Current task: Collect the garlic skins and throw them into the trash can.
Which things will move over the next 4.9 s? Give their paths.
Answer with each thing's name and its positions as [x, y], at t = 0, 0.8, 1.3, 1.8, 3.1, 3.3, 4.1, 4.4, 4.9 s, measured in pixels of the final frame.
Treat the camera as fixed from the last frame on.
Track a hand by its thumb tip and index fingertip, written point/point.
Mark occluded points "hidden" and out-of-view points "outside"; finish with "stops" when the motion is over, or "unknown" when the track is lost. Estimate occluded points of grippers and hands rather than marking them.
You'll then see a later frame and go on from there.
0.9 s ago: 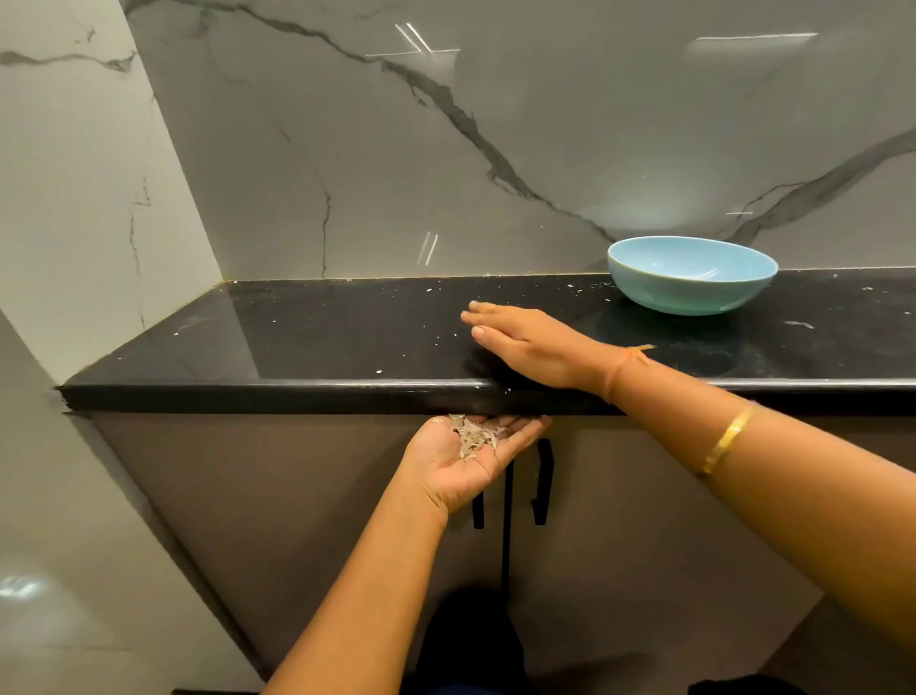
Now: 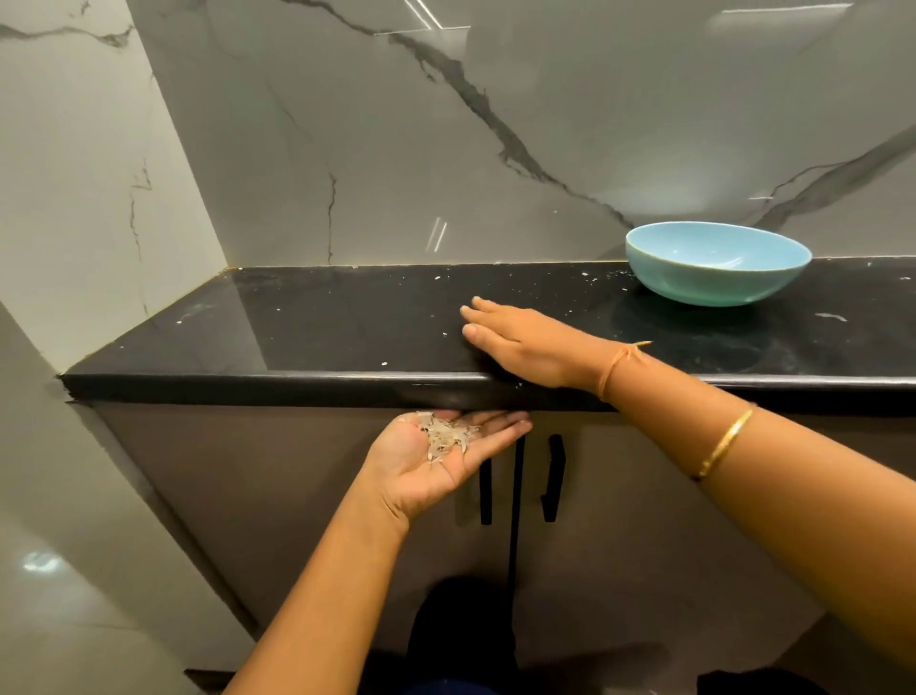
bunch of papery garlic skins: [447, 436] [447, 429] [427, 434] [409, 439] [503, 439] [485, 441] outside outside hidden
right hand: [465, 332]/[459, 308] [449, 290]/[437, 274] [397, 309]/[408, 294] [406, 366]/[394, 340] [488, 338]/[459, 337] [537, 325]/[540, 333] outside outside [267, 689]/outside

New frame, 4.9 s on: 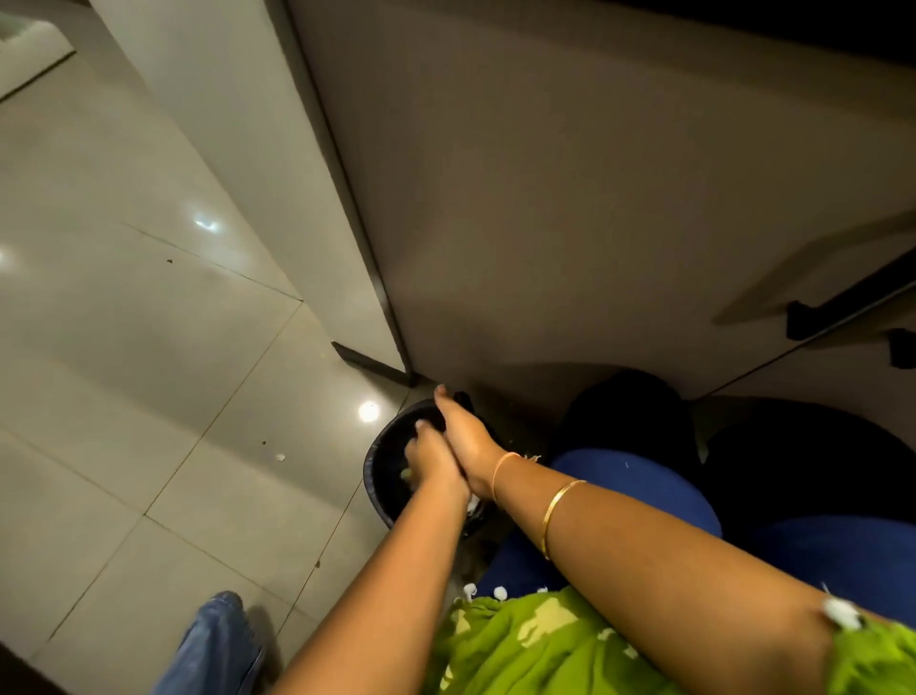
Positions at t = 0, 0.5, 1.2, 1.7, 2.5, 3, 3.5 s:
right hand: [434, 395]/[422, 424] [528, 343]/[514, 344] unknown

